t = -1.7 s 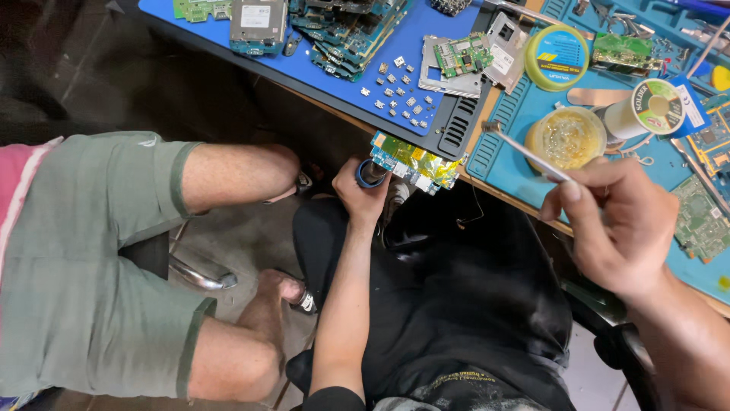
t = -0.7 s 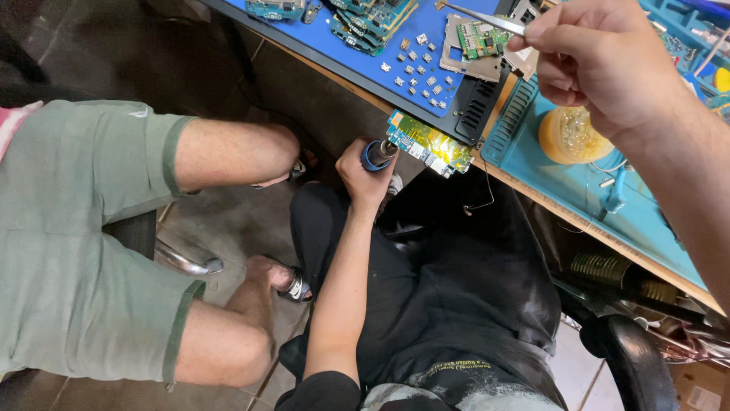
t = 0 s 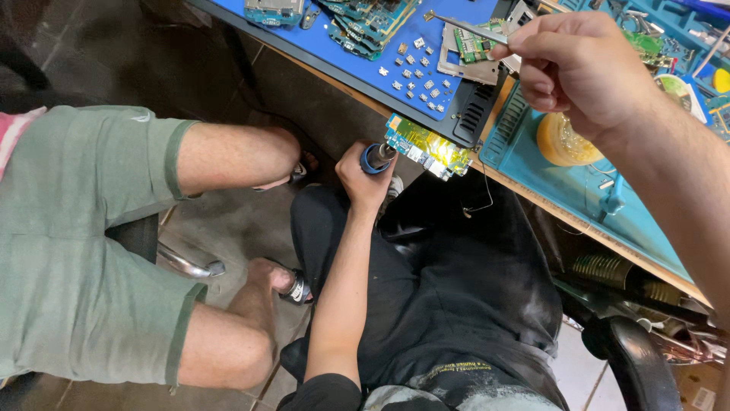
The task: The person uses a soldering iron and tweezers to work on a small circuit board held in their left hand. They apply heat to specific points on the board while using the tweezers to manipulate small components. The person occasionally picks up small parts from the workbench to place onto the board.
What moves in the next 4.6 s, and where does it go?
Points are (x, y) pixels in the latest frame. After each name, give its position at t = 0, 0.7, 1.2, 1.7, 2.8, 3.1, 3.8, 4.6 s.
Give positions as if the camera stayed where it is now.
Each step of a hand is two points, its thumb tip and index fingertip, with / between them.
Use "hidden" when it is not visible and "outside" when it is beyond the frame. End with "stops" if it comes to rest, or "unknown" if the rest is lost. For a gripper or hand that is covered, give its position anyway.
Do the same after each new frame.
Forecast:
blue-handled hot air gun: (378, 158) (376, 158) (375, 161) (373, 162) (375, 165) (375, 163) (367, 167) (353, 176)
metal tweezers: (481, 33) (478, 42) (531, 52) (468, 282) (470, 269) (475, 269) (475, 265) (472, 264)
small metal USB connector: (428, 16) (423, 29) (428, 34) hidden hidden hidden hidden hidden
left hand: (395, 150)/(379, 155) (394, 149)/(379, 152) (391, 153)/(378, 152) (387, 151)/(374, 166) (390, 153)/(380, 157) (386, 150)/(381, 156) (385, 144)/(371, 158) (373, 146)/(365, 165)
right hand: (512, 44)/(503, 60) (505, 51)/(493, 68) (559, 67)/(548, 84) (494, 295)/(485, 302) (483, 280)/(481, 279) (485, 278)/(484, 279) (487, 275)/(487, 281) (486, 275)/(482, 279)

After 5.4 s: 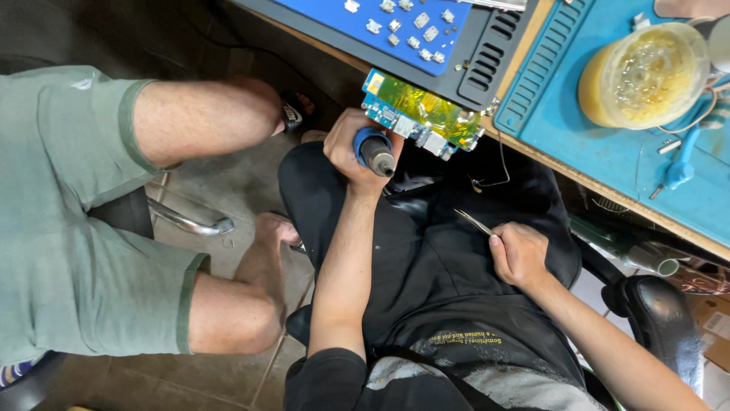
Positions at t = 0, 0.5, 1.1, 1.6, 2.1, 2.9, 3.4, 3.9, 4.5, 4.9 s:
blue-handled hot air gun: (374, 150) (399, 156) (417, 156) (424, 152) (414, 139) (413, 143) (402, 138) (388, 143) (401, 139) (405, 140)
metal tweezers: (479, 225) (476, 223) (474, 219) (469, 235) (464, 234) (459, 233) (464, 234) stops
left hand: (388, 117)/(383, 135) (418, 164)/(390, 132) (441, 141)/(413, 140) (441, 152)/(412, 140) (434, 141)/(405, 129) (437, 149)/(405, 146) (411, 149)/(391, 126) (410, 140)/(376, 125) (431, 143)/(394, 125) (432, 144)/(398, 125)
right hand: (496, 236)/(492, 239) (493, 234)/(492, 237) (490, 233)/(493, 235) (485, 247)/(488, 252) (478, 250)/(481, 253) (473, 250)/(478, 252) (481, 247)/(481, 249) (489, 251)/(486, 253) stops

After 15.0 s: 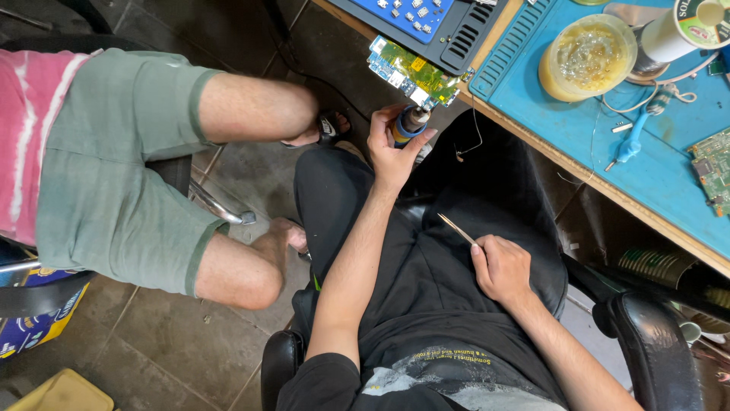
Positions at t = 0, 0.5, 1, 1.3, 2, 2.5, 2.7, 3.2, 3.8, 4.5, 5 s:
metal tweezers: (460, 232) (459, 231) (458, 219) (491, 193) (493, 142) (479, 143) (484, 138) (484, 134) (481, 137) stops
right hand: (476, 246)/(478, 251) (476, 245)/(478, 251) (479, 236)/(472, 234) (519, 211)/(505, 193) (520, 156)/(519, 156) (506, 155)/(506, 152) (510, 151)/(510, 148) (511, 149)/(509, 146) (507, 150)/(506, 147) stops

